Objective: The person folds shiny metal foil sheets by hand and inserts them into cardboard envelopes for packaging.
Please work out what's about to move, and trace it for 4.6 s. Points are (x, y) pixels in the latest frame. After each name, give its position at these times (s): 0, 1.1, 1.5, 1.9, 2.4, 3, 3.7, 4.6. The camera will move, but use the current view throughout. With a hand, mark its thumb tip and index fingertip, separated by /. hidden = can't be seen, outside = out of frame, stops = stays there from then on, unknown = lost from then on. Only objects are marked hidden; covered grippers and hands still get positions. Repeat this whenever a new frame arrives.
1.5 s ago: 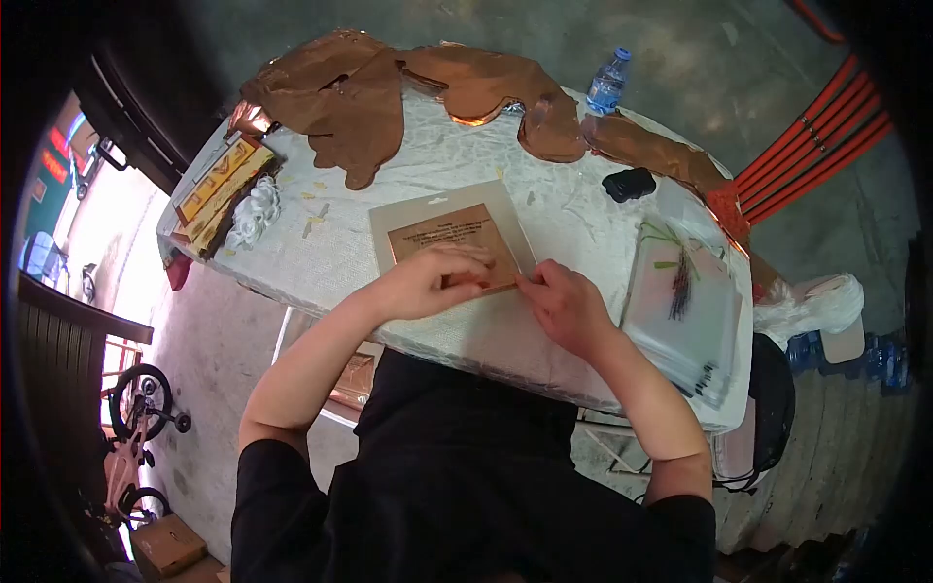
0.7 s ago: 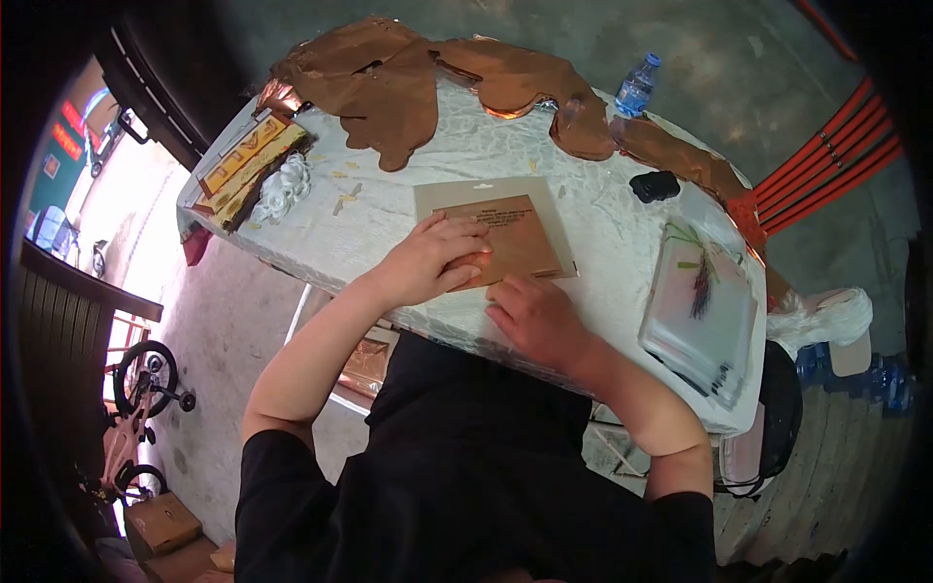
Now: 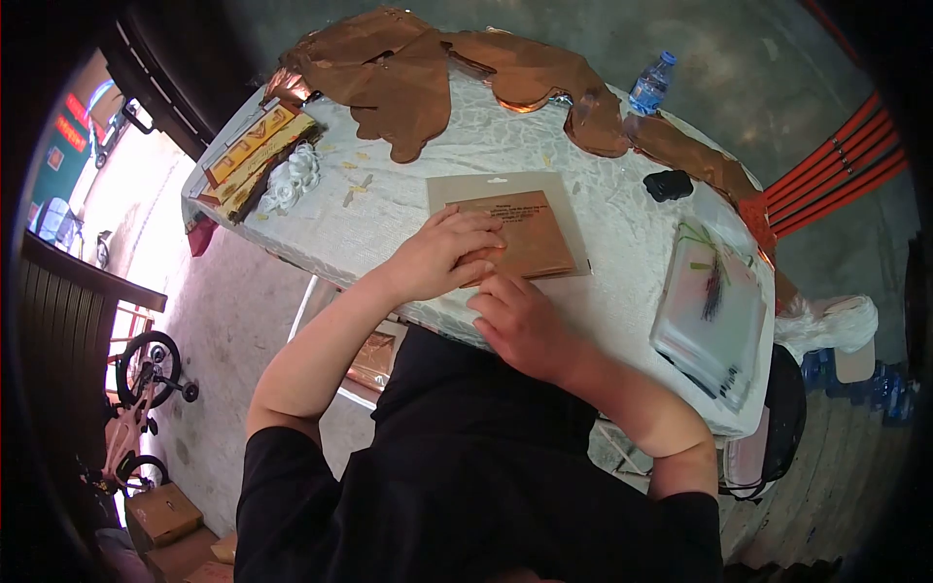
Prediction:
clear packet with cardboard backing and folded copper foil: (510, 230) (510, 225) (509, 227) (511, 227) (516, 243) (515, 248) (515, 244) (547, 218)
left hand: (485, 268)/(499, 246) (484, 267)/(498, 246) (485, 270)/(501, 247) (484, 269)/(500, 246) (480, 302)/(495, 278) (459, 313)/(463, 305) (451, 293)/(446, 280) (427, 282)/(404, 234)
right hand: (476, 318)/(478, 306) (478, 319)/(476, 303) (547, 314)/(551, 305) (793, 263)/(793, 268) (626, 339)/(641, 339) (583, 324)/(578, 298) (573, 287)/(579, 284) (570, 270)/(572, 240)

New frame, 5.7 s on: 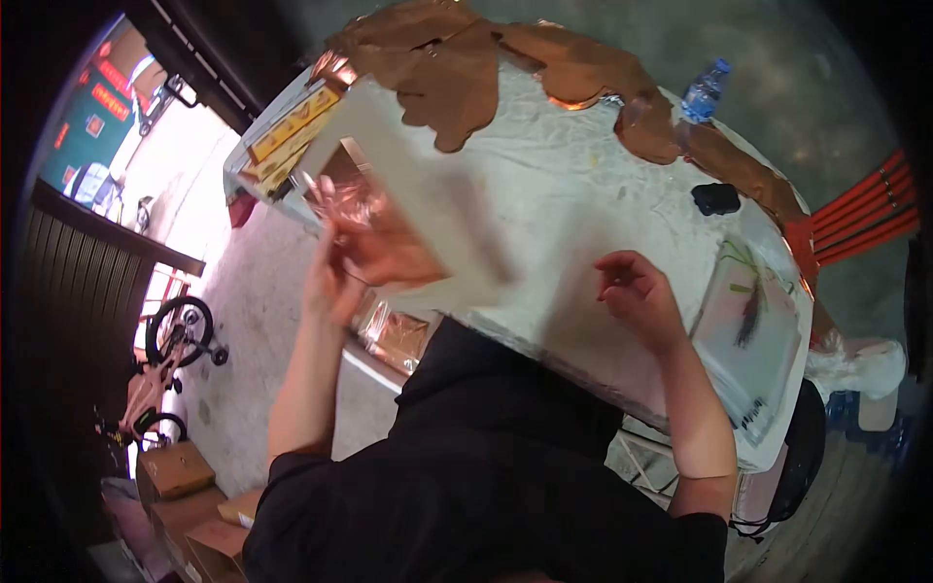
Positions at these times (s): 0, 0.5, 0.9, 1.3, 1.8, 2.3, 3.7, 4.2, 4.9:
clear packet with cardboard backing and folded copper foil: (394, 211) (372, 338) (385, 323) (377, 309) stops
left hand: (325, 230)/(337, 220) (351, 355)/(362, 351) (374, 305)/(379, 307) (393, 333)/(397, 335) (404, 227)/(409, 235) (467, 137)/(461, 129) (392, 79)/(396, 87) (382, 70)/(382, 71) (443, 103)/(436, 94)
right hand: (603, 288)/(596, 262) (605, 272)/(596, 266) (606, 270)/(596, 262) (594, 273)/(586, 268) (519, 245)/(515, 216) (516, 253)/(512, 221) (472, 102)/(482, 105) (478, 115)/(466, 102) (461, 67)/(461, 77)

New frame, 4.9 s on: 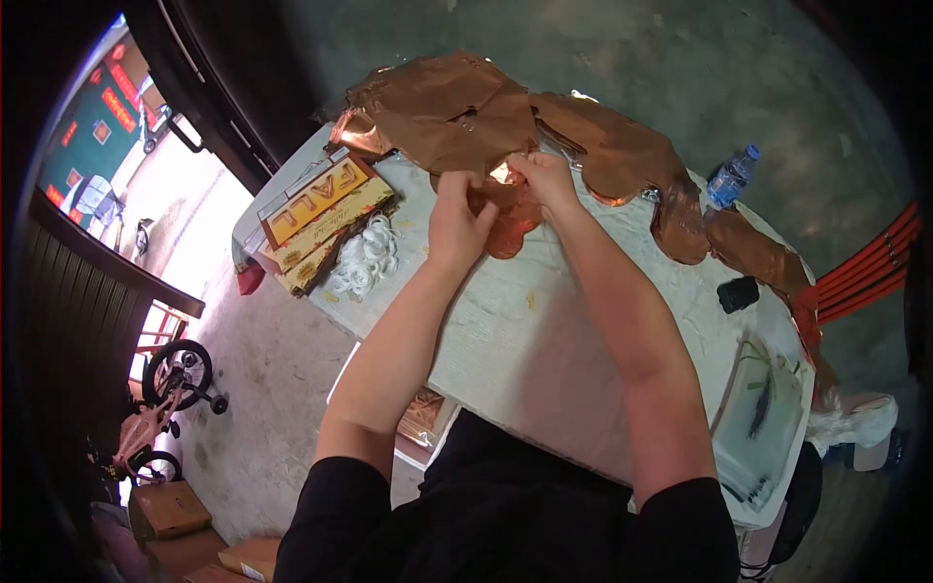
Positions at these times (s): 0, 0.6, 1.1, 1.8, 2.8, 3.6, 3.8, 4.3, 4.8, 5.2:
copper foil letter A balloon: (459, 128) (526, 117) (581, 319) (566, 319) (572, 314) stops
copper foil letter F balloon: hidden hidden hidden (645, 156) (625, 140) (627, 143) (630, 143) (624, 141) (771, 155) (809, 113)
left hand: (492, 205)/(486, 194) (492, 191)/(473, 159) (477, 144)/(458, 115) (459, 78)/(457, 90) (433, 131)/(437, 103) (446, 143)/(456, 113) (461, 145)/(472, 114) (589, 190)/(598, 160) (588, 191)/(595, 168) (593, 186)/(598, 154)
right hand: (506, 156)/(505, 167) (635, 130)/(638, 144) (716, 374)/(712, 382) (593, 341)/(593, 308) (592, 181)/(607, 153) (591, 162)/(607, 170) (598, 157)/(611, 173) (610, 160)/(609, 163) (841, 105)/(841, 104) (859, 114)/(858, 104)

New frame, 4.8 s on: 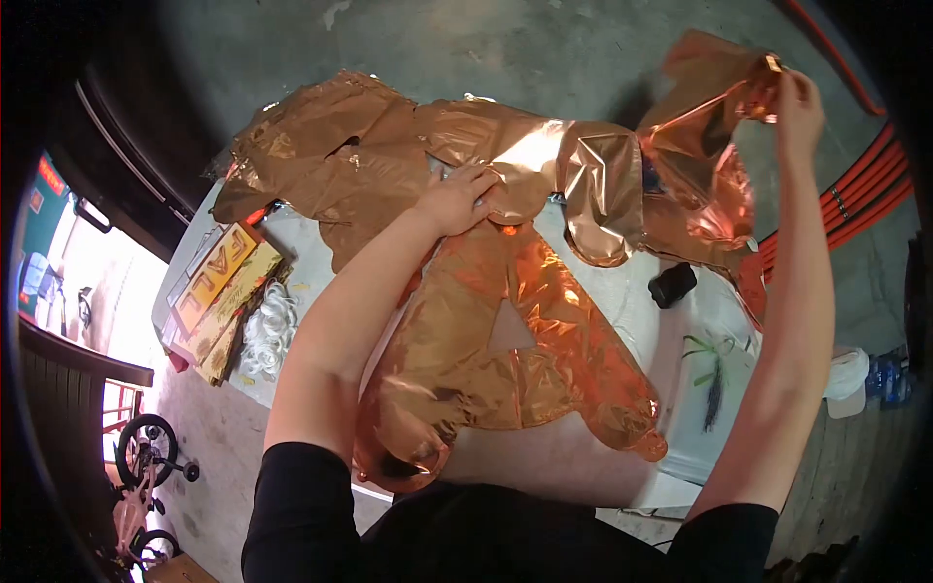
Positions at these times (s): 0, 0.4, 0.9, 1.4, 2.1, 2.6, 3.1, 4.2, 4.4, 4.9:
copper foil letter F balloon: (697, 131) (744, 84) (482, 329) (506, 357) (530, 361) (527, 357) (522, 354) (520, 360) (522, 357) (517, 349)
left hand: (489, 207)/(494, 179) (493, 202)/(494, 165) (470, 360)/(478, 312) (447, 363)/(467, 333) (469, 362)/(491, 315) (485, 312)/(497, 282) (480, 320)/(493, 278) (472, 368)/(487, 292) unknown
right hand: (783, 71)/(782, 69) (810, 83)/(807, 71) (560, 363)/(542, 352) (489, 381)/(491, 334) (521, 391)/(536, 340) (516, 388)/(532, 333) (486, 398)/(497, 340) (536, 393)/(557, 337) (539, 387)/(561, 331) (483, 446)/(493, 385)

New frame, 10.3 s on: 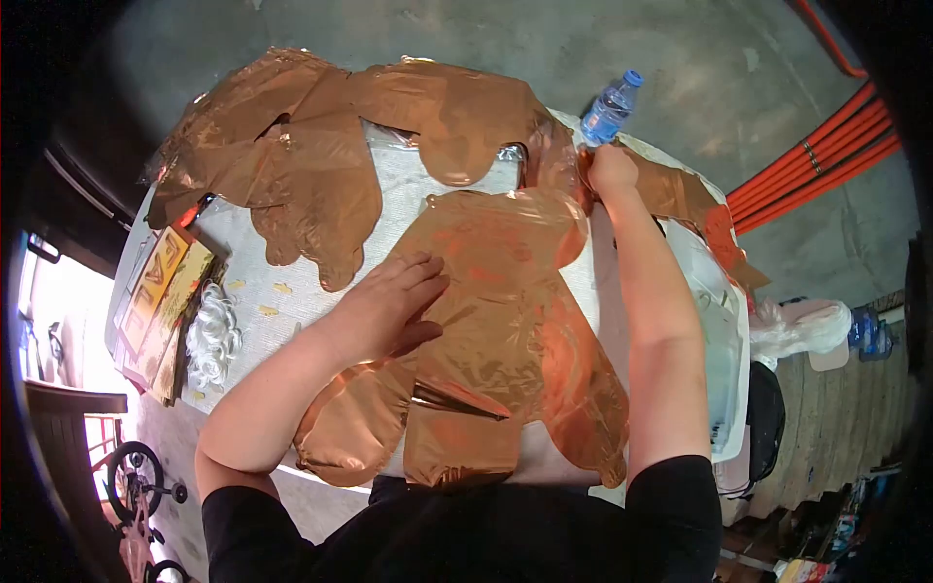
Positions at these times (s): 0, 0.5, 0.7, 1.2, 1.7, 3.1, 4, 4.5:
copper foil letter L balloon: (671, 192) (672, 191) (678, 190) (680, 193) (679, 191) (677, 191) (782, 192) (812, 147)
right hand: (587, 157)/(596, 159) (597, 140)/(603, 154) (604, 157)/(610, 157) (609, 173)/(614, 173) (610, 171)/(621, 166) (617, 167)/(617, 169) (845, 197)/(840, 202) unknown

